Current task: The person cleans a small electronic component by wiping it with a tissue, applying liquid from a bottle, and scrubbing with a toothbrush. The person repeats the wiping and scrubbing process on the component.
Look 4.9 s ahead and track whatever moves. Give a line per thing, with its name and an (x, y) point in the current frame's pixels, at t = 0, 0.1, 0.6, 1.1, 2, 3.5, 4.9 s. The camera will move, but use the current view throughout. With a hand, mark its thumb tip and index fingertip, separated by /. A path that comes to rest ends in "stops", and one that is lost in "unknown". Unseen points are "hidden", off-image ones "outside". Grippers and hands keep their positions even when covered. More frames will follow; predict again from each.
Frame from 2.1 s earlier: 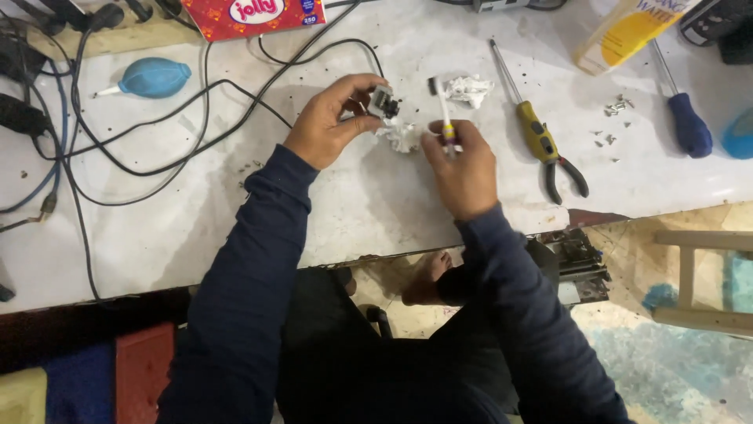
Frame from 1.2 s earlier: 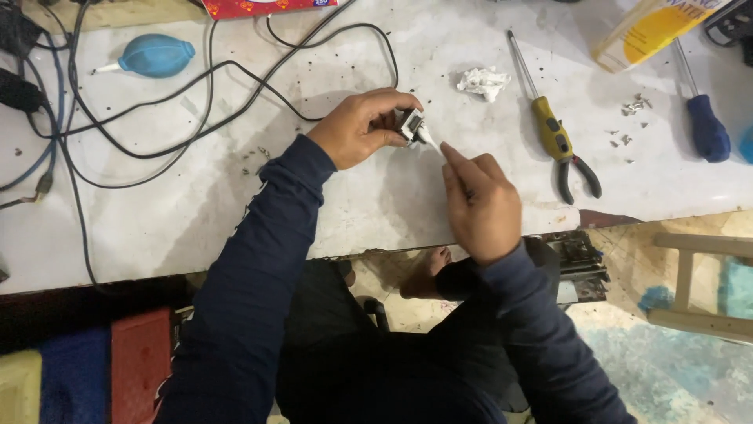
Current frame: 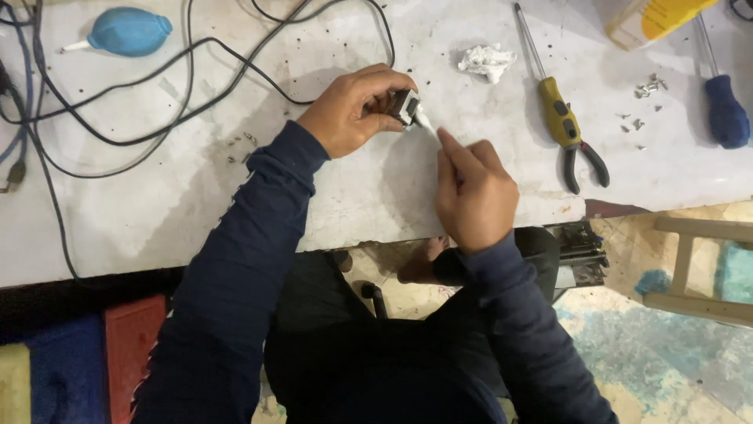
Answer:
white toothbrush with dark bristles: (441, 140) (440, 139) (435, 142) (442, 143) (445, 145) (442, 142) (420, 148)
left hand: (401, 122)/(416, 92) (401, 123)/(415, 92) (400, 122)/(414, 91) (399, 123)/(414, 94) (400, 124)/(415, 96) (398, 125)/(414, 96) (403, 122)/(401, 93)
right hand: (443, 152)/(441, 129) (442, 155)/(440, 130) (440, 156)/(438, 131) (446, 153)/(444, 130) (448, 152)/(441, 132) (447, 152)/(438, 132) (416, 167)/(425, 134)

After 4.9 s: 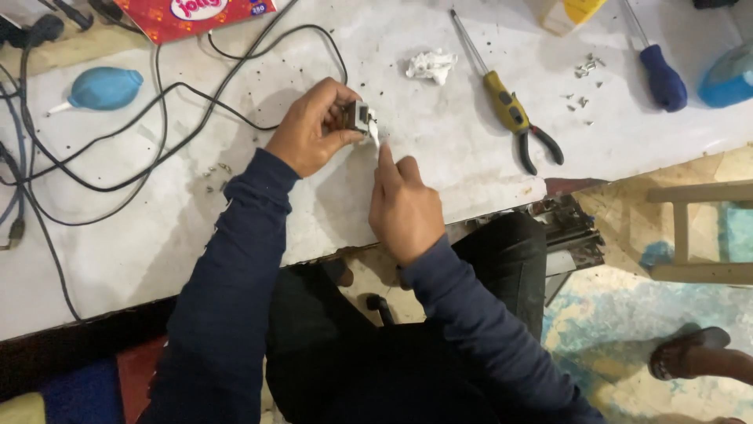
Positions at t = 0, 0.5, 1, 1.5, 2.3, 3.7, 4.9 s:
white toothbrush with dark bristles: (381, 155) (380, 155) (379, 153) (396, 139) (394, 144) stops
right hand: (381, 173)/(385, 142) (380, 173)/(380, 143) (377, 173)/(382, 141) (405, 153)/(395, 128) (403, 162)/(391, 133) stops

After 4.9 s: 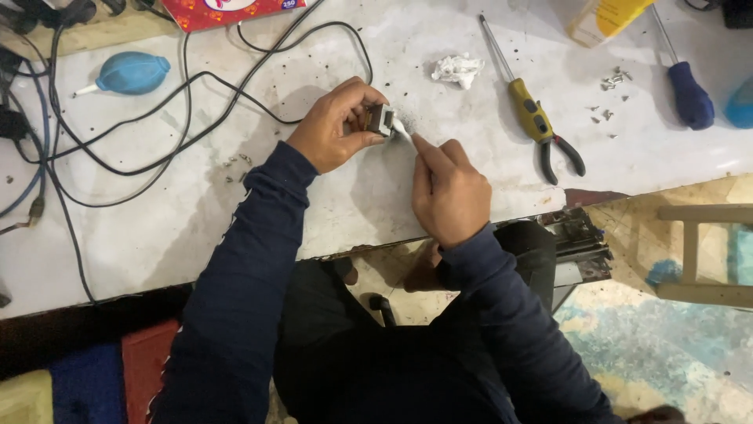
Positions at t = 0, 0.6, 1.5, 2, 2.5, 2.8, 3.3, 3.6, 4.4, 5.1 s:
white toothbrush with dark bristles: (416, 147) (431, 132) (425, 117) (430, 115) (434, 120) (433, 116) (436, 120) (435, 121) (434, 122) (476, 150)
right hand: (425, 163)/(417, 135) (445, 132)/(426, 124) (445, 104)/(416, 117) (450, 106)/(421, 116) (451, 110)/(421, 119) (454, 109)/(422, 117) (453, 112)/(426, 117) (450, 115)/(424, 119) (450, 119)/(424, 120) (486, 153)/(467, 138)

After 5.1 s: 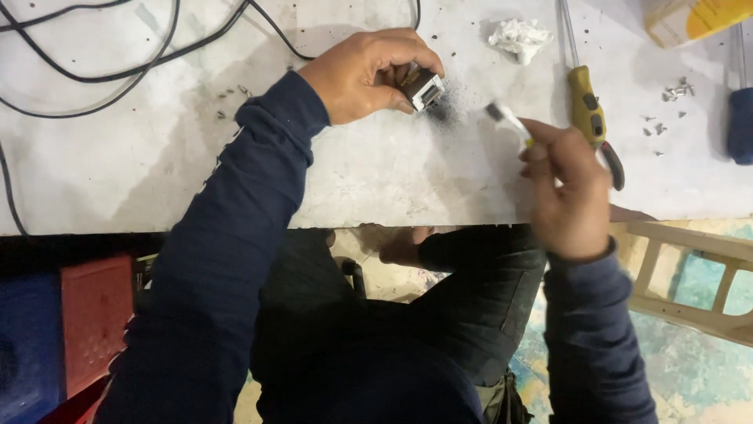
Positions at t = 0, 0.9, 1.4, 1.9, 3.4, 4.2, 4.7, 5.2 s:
white toothbrush with dark bristles: (527, 140) (479, 113) (487, 111) (482, 118) (491, 117) (480, 119) stops
right hand: (538, 146)/(520, 124) (488, 117)/(473, 104) (497, 117)/(481, 105) (490, 122)/(474, 109) (507, 121)/(488, 111) (485, 126)/(472, 109) (490, 128)/(470, 112) (494, 119)/(477, 108)

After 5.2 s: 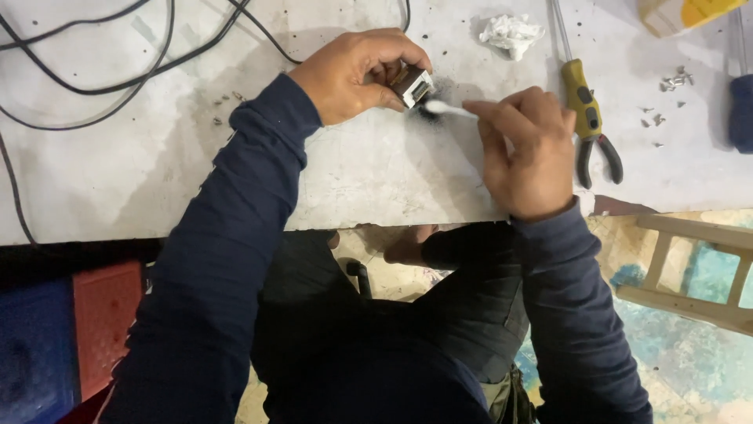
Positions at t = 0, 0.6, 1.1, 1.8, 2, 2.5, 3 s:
small black and white electronic component: (413, 86) (412, 86) (412, 85) (407, 64) (396, 51) (406, 77) (404, 77)
white toothbrush with dark bristles: (476, 115) (470, 115) (469, 112) (499, 120) stops
left hand: (405, 104)/(427, 73) (404, 105)/(427, 74) (404, 105)/(426, 74) (393, 85)/(419, 43) (387, 77)/(406, 30) (397, 101)/(415, 67) (400, 94)/(416, 60)
right hand: (486, 115)/(468, 104) (479, 119)/(461, 103) (477, 117)/(460, 100) (514, 80)/(523, 45) (499, 49)/(494, 31) (439, 92)/(433, 93) (418, 102)/(442, 84)

